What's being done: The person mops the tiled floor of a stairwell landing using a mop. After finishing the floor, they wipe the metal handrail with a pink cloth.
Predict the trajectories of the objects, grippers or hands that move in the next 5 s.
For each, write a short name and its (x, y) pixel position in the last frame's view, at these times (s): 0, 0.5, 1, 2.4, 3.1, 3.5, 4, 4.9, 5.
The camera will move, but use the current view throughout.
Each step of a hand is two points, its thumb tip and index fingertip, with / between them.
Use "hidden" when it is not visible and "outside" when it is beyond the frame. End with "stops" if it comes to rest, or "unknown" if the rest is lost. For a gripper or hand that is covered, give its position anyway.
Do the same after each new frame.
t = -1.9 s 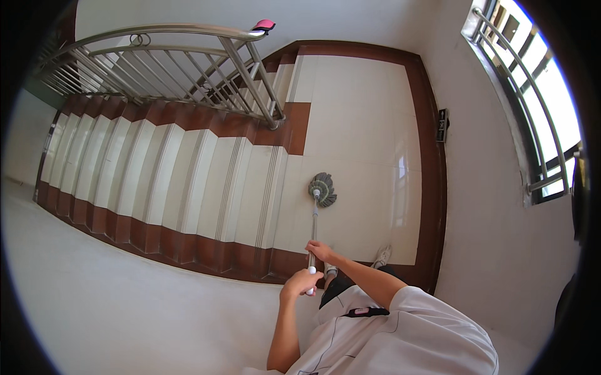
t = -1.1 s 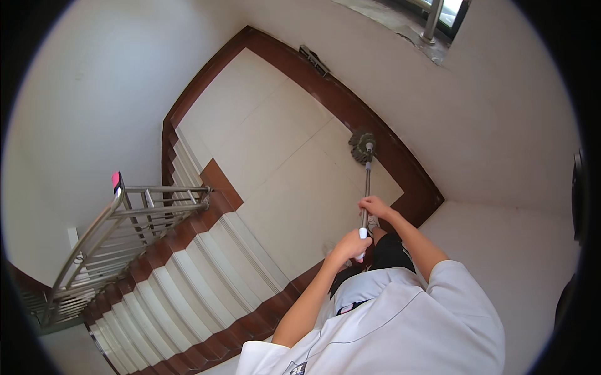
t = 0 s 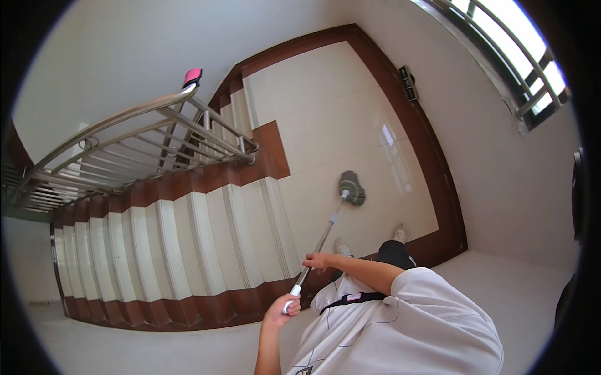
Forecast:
string mop with metal handle: (332, 221) (324, 208) (430, 171) (308, 216) (452, 177) (427, 194) (300, 242) (434, 179) (447, 181)
left hand: (296, 298)/(298, 299) (347, 262)/(349, 270) (419, 233)/(417, 232) (349, 264)/(350, 268) (450, 236)/(448, 239) (402, 253)/(399, 255) (307, 301)/(309, 303) (430, 247)/(427, 249) (439, 242)/(435, 243)
right hand: (304, 264)/(309, 265) (326, 241)/(327, 243) (413, 209)/(408, 206) (320, 238)/(324, 244) (444, 208)/(440, 208) (404, 223)/(401, 226) (304, 269)/(308, 273) (423, 217)/(422, 223) (434, 213)/(431, 220)

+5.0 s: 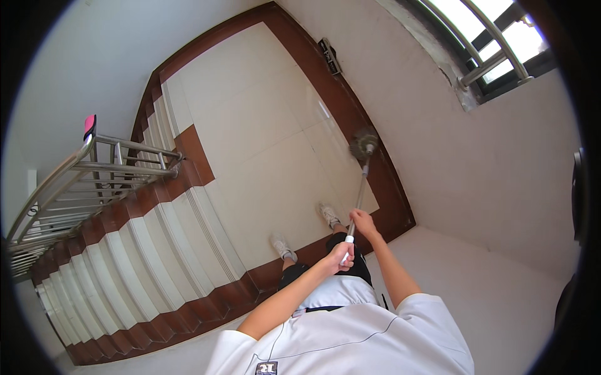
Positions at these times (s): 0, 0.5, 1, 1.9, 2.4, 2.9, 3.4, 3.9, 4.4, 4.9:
string mop with metal handle: (363, 176) (320, 196) (227, 243) (368, 166) (327, 188) (205, 257) (249, 212) (373, 167) (355, 160) (282, 163)
left hand: (352, 252)/(348, 253) (288, 262)/(284, 267) (241, 310)/(240, 313) (341, 240)/(336, 239) (295, 275)/(292, 276) (245, 313)/(245, 314) (266, 287)/(264, 288) (320, 213)/(323, 219) (339, 224)/(324, 195) (259, 194)/(259, 203)
right hand: (353, 213)/(352, 218) (303, 224)/(305, 229) (236, 276)/(244, 277) (344, 202)/(342, 208) (301, 232)/(302, 233) (230, 293)/(235, 290) (254, 255)/(259, 256) (352, 187)/(350, 193) (327, 176)/(329, 188) (268, 187)/(269, 193)

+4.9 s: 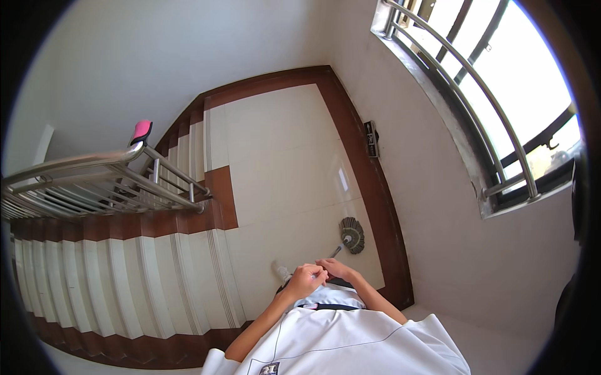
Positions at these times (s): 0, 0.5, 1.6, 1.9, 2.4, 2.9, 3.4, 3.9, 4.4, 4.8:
string mop with metal handle: (341, 247) (329, 213) (410, 225) (418, 244) (395, 249) (305, 330) (298, 325) (418, 272) (385, 279) (279, 297)
left hand: (326, 273)/(322, 279) (322, 222)/(318, 228) (431, 205)/(429, 217) (445, 237)/(440, 243) (405, 277)/(404, 273) (288, 267)/(298, 268) (323, 274)/(332, 270) (423, 205)/(424, 198) (357, 213)/(368, 207) (289, 208)/(300, 209)
right hand: (318, 261)/(314, 265) (319, 234)/(315, 234) (395, 207)/(392, 204) (412, 225)/(408, 222) (393, 258)/(387, 250) (309, 294)/(308, 290) (317, 287)/(310, 289) (414, 220)/(412, 227) (373, 233)/(370, 235) (294, 243)/(291, 243)

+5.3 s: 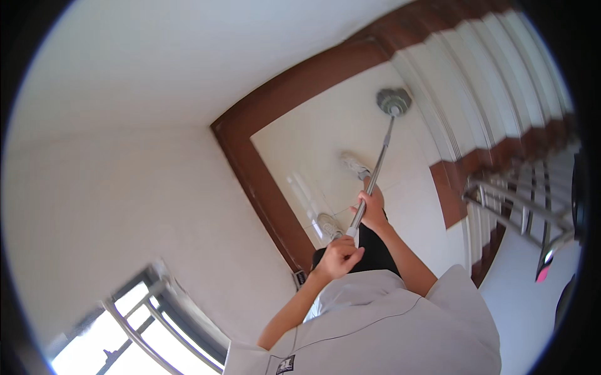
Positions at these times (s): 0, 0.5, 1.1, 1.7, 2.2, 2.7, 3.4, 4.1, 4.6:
string mop with metal handle: (385, 146) (258, 256) (240, 259) (276, 319) (263, 331) (247, 339) (191, 315) (173, 260) (150, 291)
left hand: (360, 250)/(351, 257) (281, 318)/(288, 322) (310, 270)/(314, 272) (310, 328)/(328, 328) (247, 331)/(260, 329) (228, 331)/(239, 330) (154, 323)/(168, 327) (146, 284)/(152, 278) (138, 303)/(141, 297)
right hand: (353, 208)/(363, 203) (287, 286)/(284, 280) (301, 256)/(290, 255) (110, 128)/(103, 140) unknown

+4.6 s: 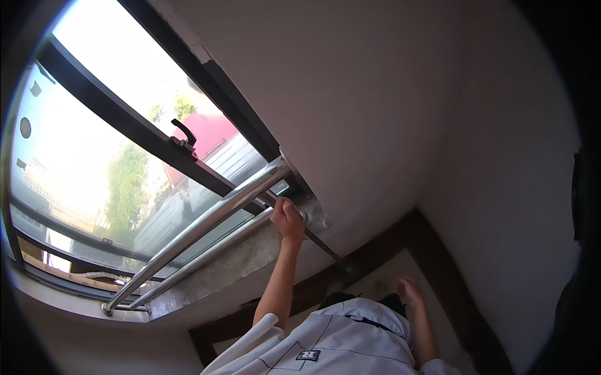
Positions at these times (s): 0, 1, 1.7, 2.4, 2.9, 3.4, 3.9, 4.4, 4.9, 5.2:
string mop with metal handle: (322, 246) (328, 242) outside stops
left hand: (284, 202)/(294, 207) (321, 269)/(322, 269) (381, 315)/(375, 317) unknown
right hand: (401, 280)/(398, 283) (366, 319)/(363, 318) outside/(394, 373) outside outside outside outside outside outside outside

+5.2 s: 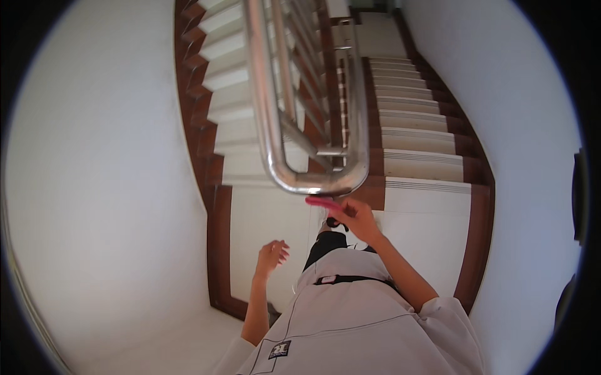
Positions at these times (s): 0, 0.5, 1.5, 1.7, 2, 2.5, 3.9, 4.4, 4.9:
pink cloth with black trim: (325, 205) (344, 213) (238, 238) (246, 229) (263, 218) (321, 178) (322, 183) (324, 182) (329, 178)
left hand: (282, 241)/(287, 251) (317, 235)/(319, 240) (252, 233)/(256, 232) (255, 232)/(261, 231) (267, 230)/(271, 226) (243, 214)/(276, 239) (187, 273)/(199, 280) (210, 306)/(217, 301) (280, 292)/(279, 282)
right hand: (335, 213)/(341, 217) (347, 221)/(348, 220) (267, 254)/(264, 244) (278, 245)/(277, 236) (291, 239)/(286, 228) (332, 192)/(331, 187) (346, 195)/(352, 198) (350, 195)/(356, 200) (353, 192)/(359, 196)

